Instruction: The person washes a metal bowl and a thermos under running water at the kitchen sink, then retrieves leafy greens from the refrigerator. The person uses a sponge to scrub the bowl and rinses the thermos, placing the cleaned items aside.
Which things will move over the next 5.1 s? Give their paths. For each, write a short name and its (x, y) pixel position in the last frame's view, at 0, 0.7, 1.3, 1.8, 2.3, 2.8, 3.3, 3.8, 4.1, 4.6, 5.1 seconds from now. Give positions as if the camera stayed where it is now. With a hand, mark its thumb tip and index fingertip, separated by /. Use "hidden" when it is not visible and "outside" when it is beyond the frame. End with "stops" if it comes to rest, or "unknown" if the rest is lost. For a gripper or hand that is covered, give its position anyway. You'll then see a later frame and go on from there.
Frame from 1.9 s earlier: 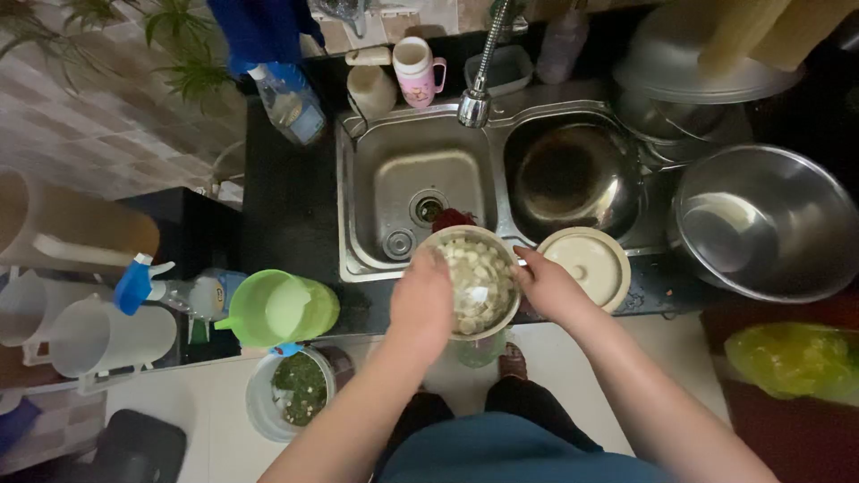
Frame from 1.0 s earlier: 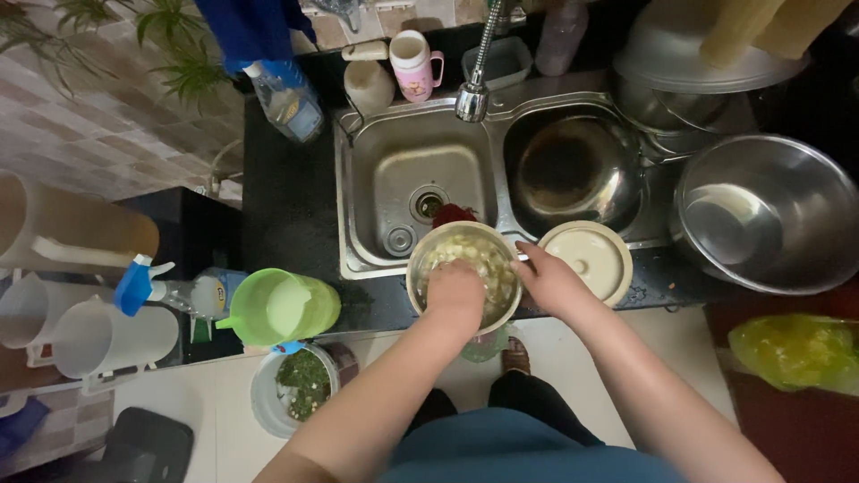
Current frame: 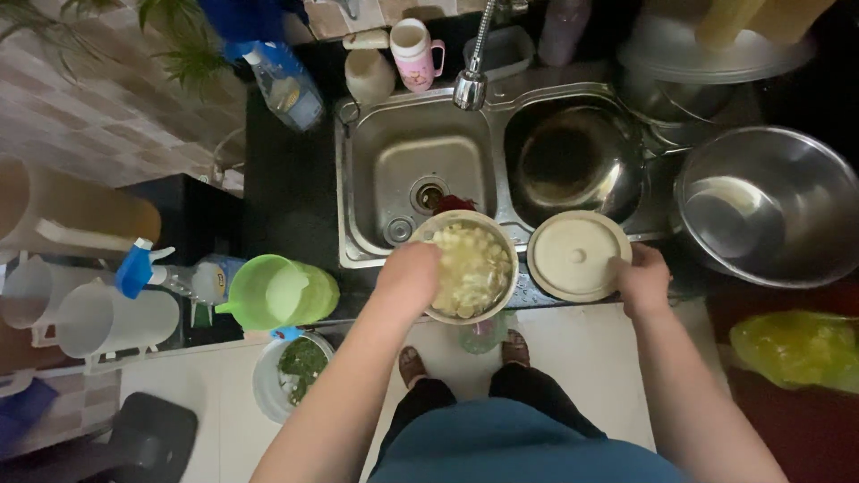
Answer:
yellow ceramic lid: (578, 255) (587, 212) (583, 215) (591, 221) (586, 218) (543, 217) (460, 273) (452, 280) (451, 276) (457, 269) (459, 268)
left hand: (435, 260)/(434, 268) (456, 296)/(464, 290) (459, 301)/(464, 303) (455, 295)/(459, 285) (435, 284)/(448, 278) (437, 252)/(444, 246) (428, 246)/(424, 253) (430, 271)/(406, 256) (426, 265)/(410, 247) (432, 255)/(420, 230) (399, 253)/(410, 271)
right hand: (612, 256)/(628, 247) (635, 219)/(663, 189) (634, 216)/(667, 181) (642, 222)/(674, 189) (640, 217)/(669, 185) (592, 229)/(617, 199) (489, 300)/(473, 293) (494, 326)/(467, 314) (477, 340)/(461, 311) (495, 299)/(489, 268) (488, 238)/(507, 231)

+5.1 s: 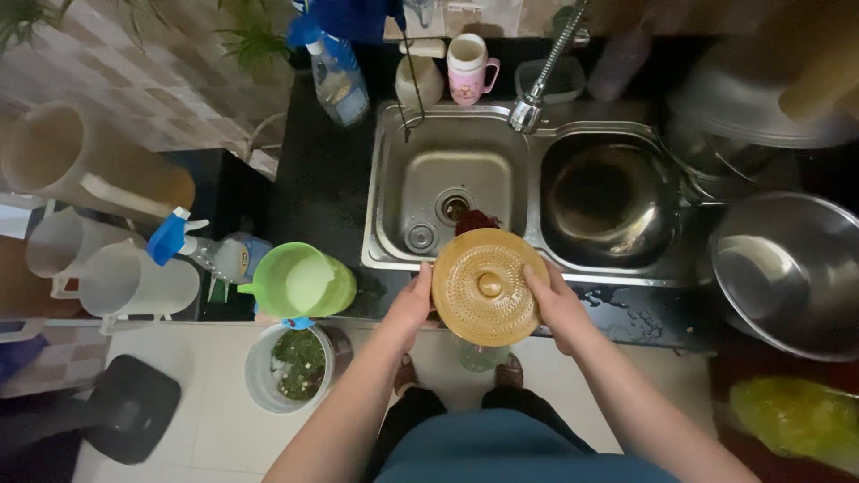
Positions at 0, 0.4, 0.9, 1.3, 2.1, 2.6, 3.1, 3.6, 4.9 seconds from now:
yellow ceramic jar: (489, 284) (490, 284) (451, 267) (416, 240) (354, 203) (331, 185) (321, 169) (311, 156) (311, 156)
yellow ceramic lid: (490, 286) (490, 285) (446, 262) (403, 231) (331, 186) (305, 147) (294, 130) (279, 124) (279, 124)
large steel bowl: (789, 275) (789, 275) (789, 275) (789, 275) (789, 275) (789, 275) (789, 275) (789, 275) (714, 258)
left hand: (425, 260)/(429, 279) (443, 241)/(439, 258) (417, 220)/(408, 240) (387, 186)/(381, 214) (314, 150)/(312, 180) (282, 133)/(285, 160) (267, 152)/(258, 143) (330, 168)/(306, 140) (618, 232)/(588, 222)
right hand: (518, 260)/(534, 255) (519, 258)/(538, 263) (472, 246)/(495, 246) (429, 219)/(455, 228) (344, 170)/(387, 179) (309, 128)/(346, 137) (287, 107)/(324, 117) (383, 291)/(384, 266) (688, 313)/(687, 314)

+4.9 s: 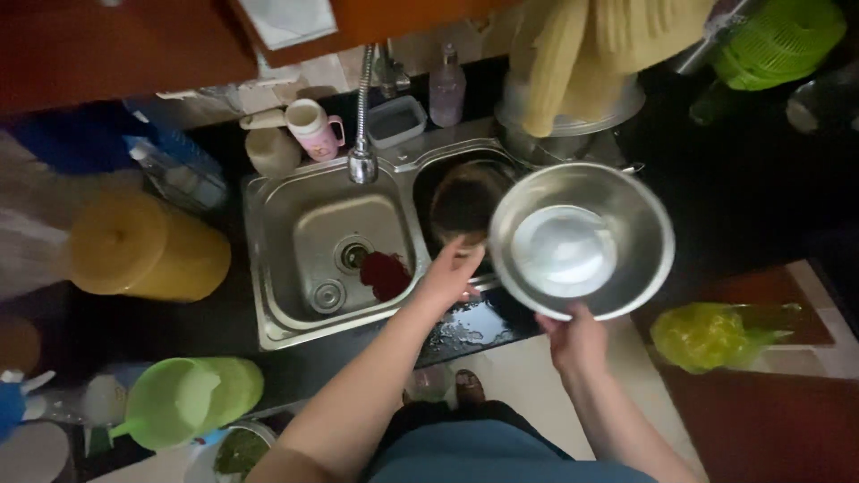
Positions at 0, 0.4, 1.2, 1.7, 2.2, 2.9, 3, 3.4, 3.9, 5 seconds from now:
large steel bowl: (580, 241) (381, 250) (366, 242) (401, 267) (410, 262) (405, 258) (406, 250) (433, 207) (434, 183) (404, 251)
dark red scrubbing cloth: (384, 274) (384, 274) (384, 274) (384, 274) (384, 274) (384, 274) (384, 274) (384, 274) (376, 268) (440, 240)
left hand: (482, 252)/(461, 247) (360, 280)/(346, 278) (338, 298)/(329, 293) (373, 310)/(364, 303) (397, 299)/(397, 261) (453, 227)/(443, 227) (475, 241)/(477, 249) (414, 262)/(410, 260) (409, 275)/(395, 255) (445, 240)/(447, 231)
right hand: (570, 300)/(571, 300) (453, 268)/(492, 237) (396, 129)/(395, 119) (395, 209)/(392, 213) (435, 286)/(431, 269) (473, 251)/(479, 247) (473, 236)/(481, 236) (504, 210)/(505, 198) (529, 210)/(532, 189) (466, 225)/(470, 224)

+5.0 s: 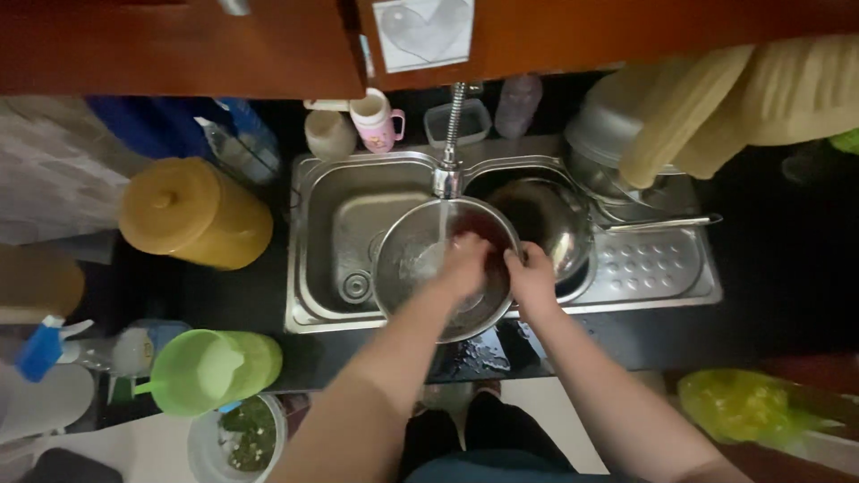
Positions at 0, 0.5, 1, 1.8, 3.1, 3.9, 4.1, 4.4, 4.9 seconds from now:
large steel bowl: (447, 270) (447, 267) (448, 270) (450, 270) (396, 263) (390, 254) (373, 244) (384, 255) (375, 243)
dark red scrubbing cloth: (481, 255) (450, 301) (457, 284) (469, 259) hidden (357, 203) (314, 202) (348, 244) (411, 324)
left hand: (485, 256)/(488, 246) (464, 321)/(466, 307) (441, 221)/(431, 206) (459, 258)/(464, 248) (418, 282)/(415, 254) (360, 219)/(339, 196) (322, 228)/(312, 213) (328, 279)/(341, 288) (396, 316)/(391, 310)
right hand: (511, 245)/(515, 243) (508, 241)/(509, 239) (510, 247)/(512, 247) (514, 247)/(518, 248) (385, 253)/(391, 240) (376, 221)/(385, 220) (383, 211)/(392, 215) (395, 206)/(406, 206) (383, 211)/(395, 205)

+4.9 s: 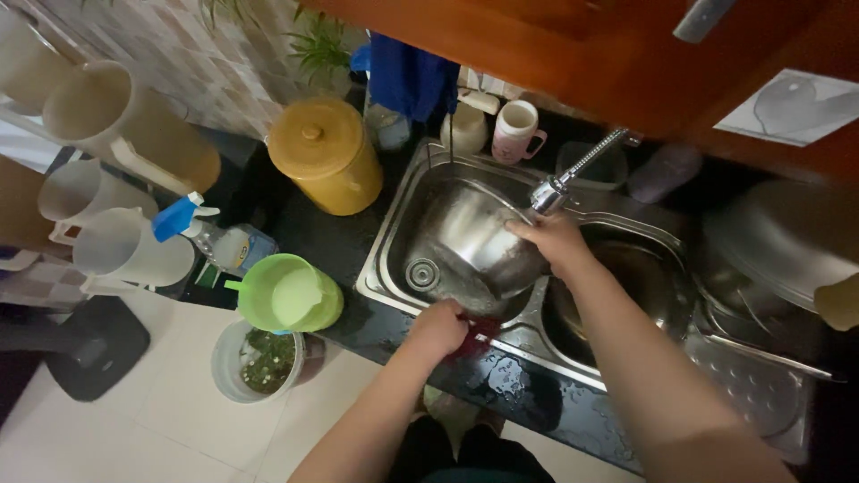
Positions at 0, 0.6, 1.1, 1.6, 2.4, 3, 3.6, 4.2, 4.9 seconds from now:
large steel bowl: (481, 248) (488, 261) (507, 250) (478, 244) (502, 207) (481, 267) (540, 301) (625, 292) (608, 284)
dark red scrubbing cloth: (475, 335) (488, 311) (488, 311) (488, 311) (488, 311) (488, 311) (488, 311) (488, 311) (481, 300)
left hand: (465, 321)/(459, 313) (506, 277)/(499, 258) (506, 217)/(497, 218) (442, 233)/(439, 231) (515, 275)/(523, 262) (485, 296)/(488, 278) (515, 284)/(513, 267) (547, 280)/(536, 273) (480, 284)/(461, 275)
right hand: (503, 222)/(514, 221) (520, 241)/(526, 224) (538, 178)/(527, 201) (536, 181)/(533, 194) (572, 201)/(580, 191) (628, 115)/(619, 118) (629, 282)/(594, 296) (690, 284)/(726, 286) (622, 323)/(650, 303)

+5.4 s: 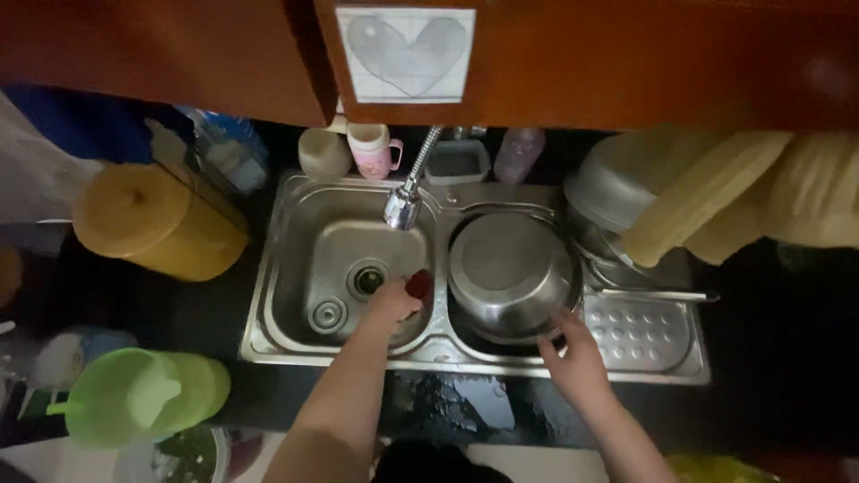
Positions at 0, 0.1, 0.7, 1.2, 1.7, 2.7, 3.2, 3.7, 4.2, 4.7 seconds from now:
dark red scrubbing cloth: (417, 286) (422, 289) (454, 202) (447, 217) stops
small steel bowl of food: hidden hidden hidden hidden hidden outside outside outside outside (835, 301)
green cloth: hidden hidden hidden hidden hidden outside outside outside outside (760, 387)
left hand: (418, 300)/(408, 289) (418, 292)/(413, 297) (451, 224)/(453, 207) (457, 267)/(459, 265) (453, 352)/(451, 329) outside outside outside (774, 447)/(775, 437) (685, 315)/(687, 319)
right hand: (541, 337)/(548, 311) (542, 336)/(550, 313) (565, 348)/(567, 325) (507, 343)/(506, 340) (459, 403)/(475, 347) outside outside outside outside (721, 426)/(753, 397)

